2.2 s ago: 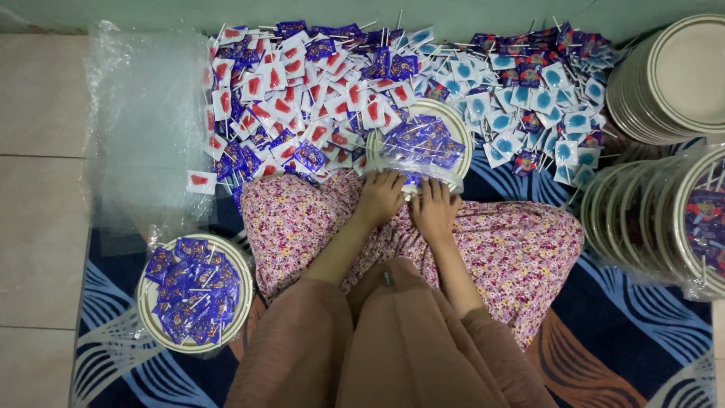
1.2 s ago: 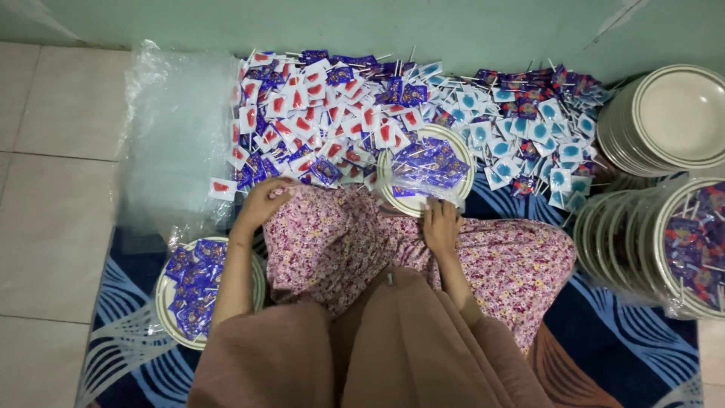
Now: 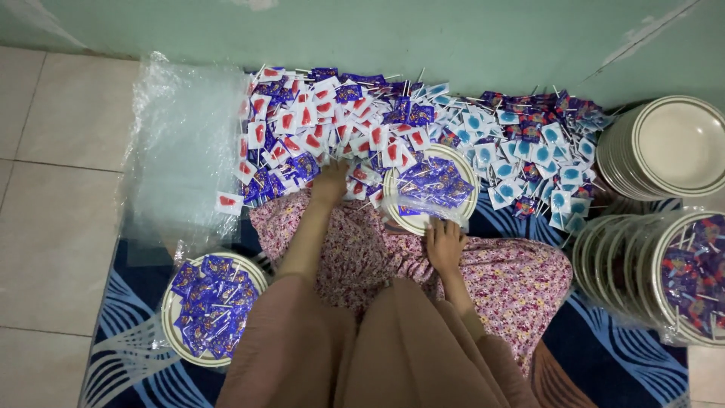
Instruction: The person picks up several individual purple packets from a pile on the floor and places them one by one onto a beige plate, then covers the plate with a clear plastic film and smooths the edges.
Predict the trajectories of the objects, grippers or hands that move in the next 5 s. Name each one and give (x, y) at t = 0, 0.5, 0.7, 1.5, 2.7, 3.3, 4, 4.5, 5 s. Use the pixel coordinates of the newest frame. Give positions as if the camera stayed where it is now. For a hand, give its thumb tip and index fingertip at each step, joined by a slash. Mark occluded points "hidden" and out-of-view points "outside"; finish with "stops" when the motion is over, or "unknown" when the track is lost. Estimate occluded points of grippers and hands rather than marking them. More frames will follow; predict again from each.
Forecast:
bunch of purple lollipop packets: (336, 162) (352, 170) (354, 171) (410, 233) (410, 220) (404, 216) (403, 216) hidden hidden
bunch of purple lollipop packets: (304, 165) (304, 165) (304, 165) (304, 165) (304, 165) (304, 165) (304, 165) (285, 159) (291, 160)
left hand: (346, 188)/(343, 170) (362, 186)/(374, 171) (361, 187)/(373, 175) (412, 228)/(406, 224) (400, 228)/(394, 207) (403, 234)/(403, 211) (402, 231)/(403, 213) (305, 177)/(295, 155) (309, 173)/(304, 158)
right hand: (429, 227)/(435, 220) (428, 228)/(434, 221) (429, 228)/(434, 220) (417, 228)/(418, 223) (430, 226)/(431, 221) (411, 222)/(415, 211) (406, 220)/(415, 216) (410, 229)/(412, 214) (412, 227)/(415, 214)

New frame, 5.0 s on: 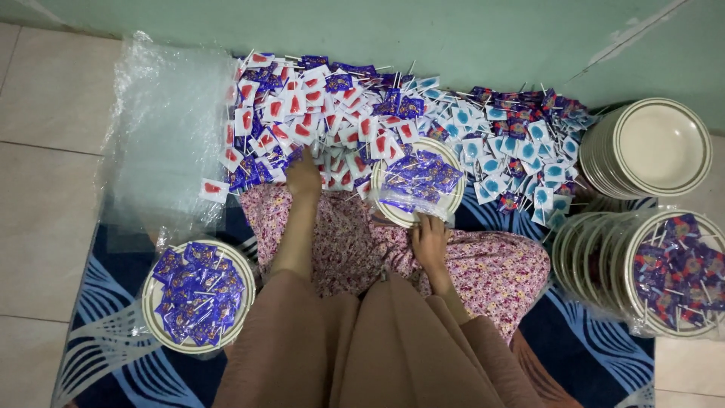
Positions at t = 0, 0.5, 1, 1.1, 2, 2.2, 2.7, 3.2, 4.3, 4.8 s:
bunch of purple lollipop packets: (298, 156) (300, 148) (385, 199) (398, 214) (413, 213) (416, 210) (412, 210) (410, 210) hidden hidden
left hand: (310, 168)/(306, 153) (308, 155)/(294, 132) (384, 202)/(380, 191) (395, 211)/(392, 201) (397, 212)/(408, 205) (397, 206)/(408, 202) (402, 215)/(405, 201) (407, 214)/(403, 201) (315, 163)/(311, 147) (327, 172)/(324, 149)

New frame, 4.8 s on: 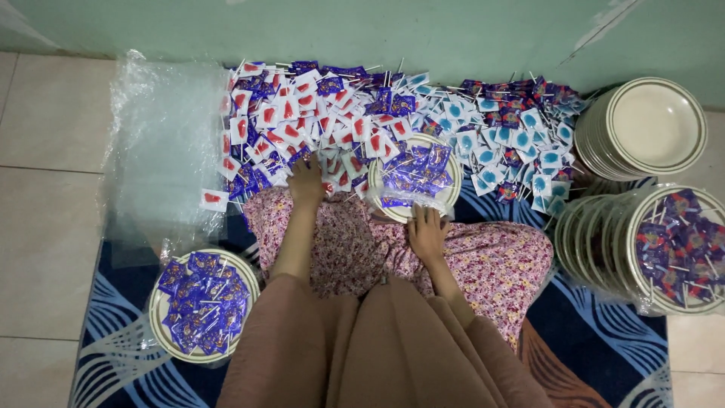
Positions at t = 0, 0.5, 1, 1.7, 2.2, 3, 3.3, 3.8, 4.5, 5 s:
bunch of purple lollipop packets: (304, 162) (308, 163) (311, 163) (313, 163) (315, 164) (319, 167) (340, 171) (402, 214) (399, 217) (392, 204)
left hand: (319, 179)/(314, 157) (330, 185)/(321, 157) (331, 182)/(328, 166) (329, 179)/(328, 167) (329, 182)/(327, 168) (331, 187)/(332, 177) (354, 175)/(343, 171) (403, 217)/(388, 207) (399, 218)/(390, 204) (388, 222)/(398, 213)
right hand: (408, 219)/(415, 205) (409, 219)/(416, 204) (409, 219)/(415, 204) (408, 220)/(415, 205) (409, 219)/(415, 205) (409, 219)/(415, 205) (411, 217)/(415, 203) (403, 221)/(410, 220) (397, 226)/(415, 207) (411, 223)/(409, 210)

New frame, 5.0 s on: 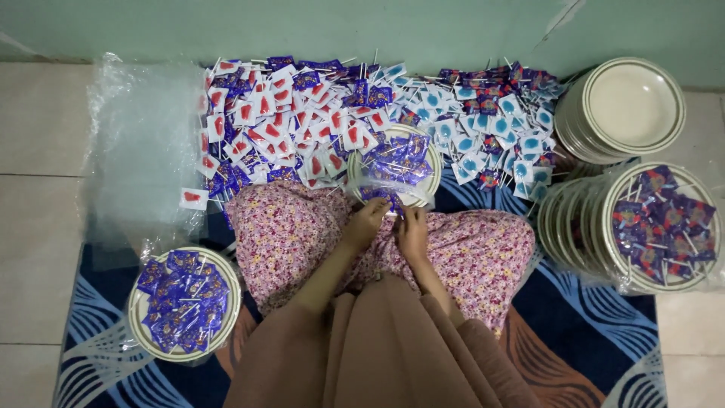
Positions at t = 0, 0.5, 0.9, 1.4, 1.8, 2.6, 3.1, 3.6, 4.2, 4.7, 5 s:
bunch of purple lollipop packets: (383, 201) (393, 195) (396, 198) (390, 203) (391, 199) (402, 192) (402, 192) (402, 192) (402, 192) hidden hidden
bunch of purple lollipop packets: hidden hidden hidden hidden hidden hidden (333, 158) (332, 161) (339, 155) (393, 210) (394, 202)
left hand: (379, 218)/(389, 209) (385, 196)/(391, 185) (384, 195)/(382, 195) (381, 201)/(382, 196) (383, 200)/(384, 191) (298, 177)/(289, 161) (347, 179)/(355, 159) (343, 170)/(347, 166) (338, 156)/(329, 146) (386, 209)/(390, 207) (386, 206)/(387, 197)
right hand: (403, 219)/(401, 207) (402, 217)/(398, 206) (398, 218)/(393, 210) (397, 216)/(394, 210) (393, 208)/(402, 195) (398, 208)/(403, 200) (400, 207)/(405, 198) (399, 208)/(405, 199) (403, 208)/(408, 201) (434, 198)/(410, 200) (422, 207)/(420, 202)

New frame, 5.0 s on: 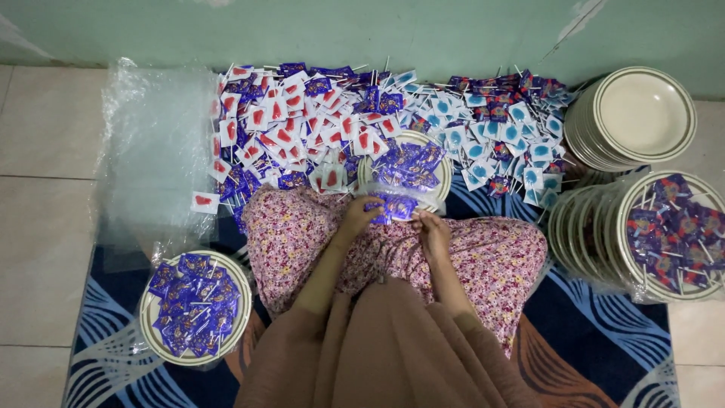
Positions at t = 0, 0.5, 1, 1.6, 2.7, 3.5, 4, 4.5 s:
bunch of purple lollipop packets: (393, 209) (403, 204) (403, 206) (408, 205) stops
left hand: (386, 213)/(386, 204) (389, 215)/(394, 206) (394, 214)/(398, 199) (402, 212)/(400, 194) (352, 191)/(349, 160) (355, 186)/(358, 170) (366, 185)/(360, 165) (364, 180)/(361, 162)

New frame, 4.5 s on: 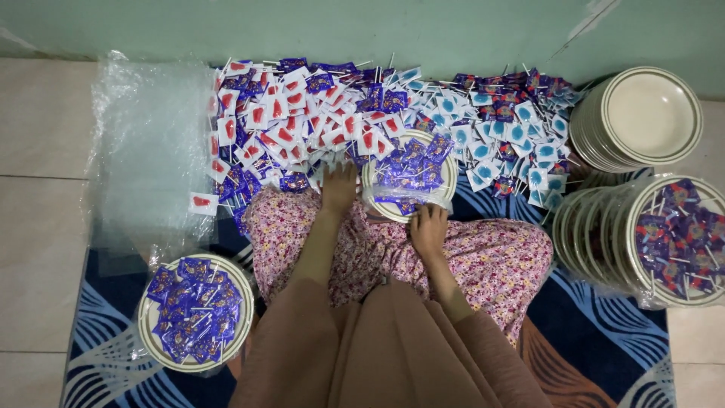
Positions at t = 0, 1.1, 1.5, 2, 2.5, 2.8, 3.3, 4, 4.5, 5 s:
bunch of purple lollipop packets: (339, 169) (346, 174) (332, 166) (358, 173) (394, 218) (398, 213) (397, 209) (401, 213) (402, 218) (401, 220)
left hand: (359, 182)/(357, 164) (360, 180)/(358, 182) (345, 167)/(341, 168) (359, 178)/(356, 177) (393, 214)/(393, 210) (390, 218)/(388, 212) (375, 211)/(362, 189) (396, 231)/(390, 209) stops
right hand: (414, 215)/(415, 207) (417, 219)/(419, 210) (415, 217)/(418, 211) (420, 216)/(420, 211) (404, 219)/(406, 210) (418, 211)/(422, 212) (411, 219)/(415, 209) (404, 228)/(411, 215) (404, 234)/(403, 225) (407, 236)/(402, 226)

